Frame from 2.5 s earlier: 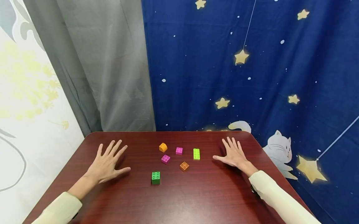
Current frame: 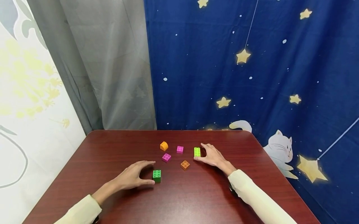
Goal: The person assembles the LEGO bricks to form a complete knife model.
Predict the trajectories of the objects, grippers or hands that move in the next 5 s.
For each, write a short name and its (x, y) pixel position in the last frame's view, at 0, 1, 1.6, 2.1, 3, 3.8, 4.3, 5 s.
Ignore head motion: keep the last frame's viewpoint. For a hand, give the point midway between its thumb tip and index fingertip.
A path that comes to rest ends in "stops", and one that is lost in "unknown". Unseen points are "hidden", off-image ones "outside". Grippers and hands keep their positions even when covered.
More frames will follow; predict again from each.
long lime green LEGO plate: (197, 152) (196, 150) (195, 150) (196, 150) (183, 154) (167, 162) (159, 167) (158, 168)
right hand: (195, 151) (195, 151) (192, 151) (193, 152) (180, 156) (163, 163) (155, 169) (153, 170)

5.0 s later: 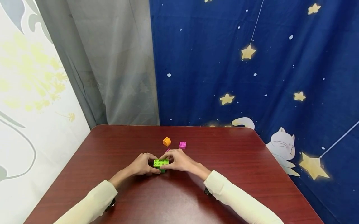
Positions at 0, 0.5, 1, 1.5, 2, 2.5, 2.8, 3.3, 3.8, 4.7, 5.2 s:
right hand: (157, 165) (156, 164) (156, 164) (156, 164) (158, 164) (158, 165) (163, 162) (175, 155) (180, 158) (183, 161) (180, 159)

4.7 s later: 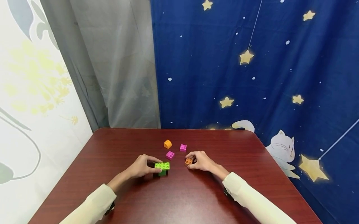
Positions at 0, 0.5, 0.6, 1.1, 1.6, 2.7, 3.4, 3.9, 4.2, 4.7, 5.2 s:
flat orange LEGO plate: (188, 161) (186, 160) (185, 159) (179, 158) (172, 159) (163, 163) stops
right hand: (183, 163) (181, 161) (180, 160) (174, 159) (167, 161) (158, 165) stops

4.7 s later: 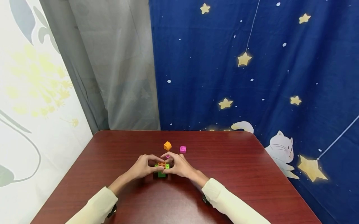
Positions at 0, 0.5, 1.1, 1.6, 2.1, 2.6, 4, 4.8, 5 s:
right hand: (158, 166) (159, 166) (174, 159) (170, 158) (165, 157) (165, 158) (166, 158) (160, 162) (159, 162)

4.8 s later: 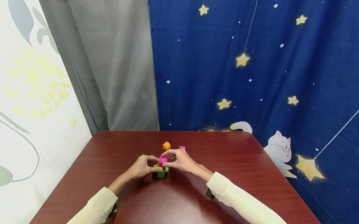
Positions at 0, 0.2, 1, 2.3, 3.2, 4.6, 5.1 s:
right hand: (159, 162) (159, 162) (157, 164) (156, 165) (158, 166) (179, 155) (182, 151)

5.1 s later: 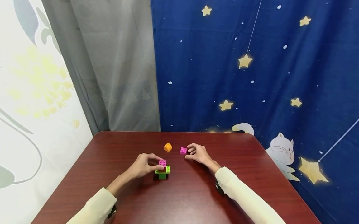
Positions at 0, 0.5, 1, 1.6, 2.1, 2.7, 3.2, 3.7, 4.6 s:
square pink LEGO brick: (183, 151) (183, 151) (183, 151) (184, 157) (184, 159) (178, 158) (171, 156) (165, 159) (162, 162)
right hand: (183, 153) (181, 150) (178, 154) (179, 159) (179, 160) (173, 158) (166, 157) (160, 160) (158, 163)

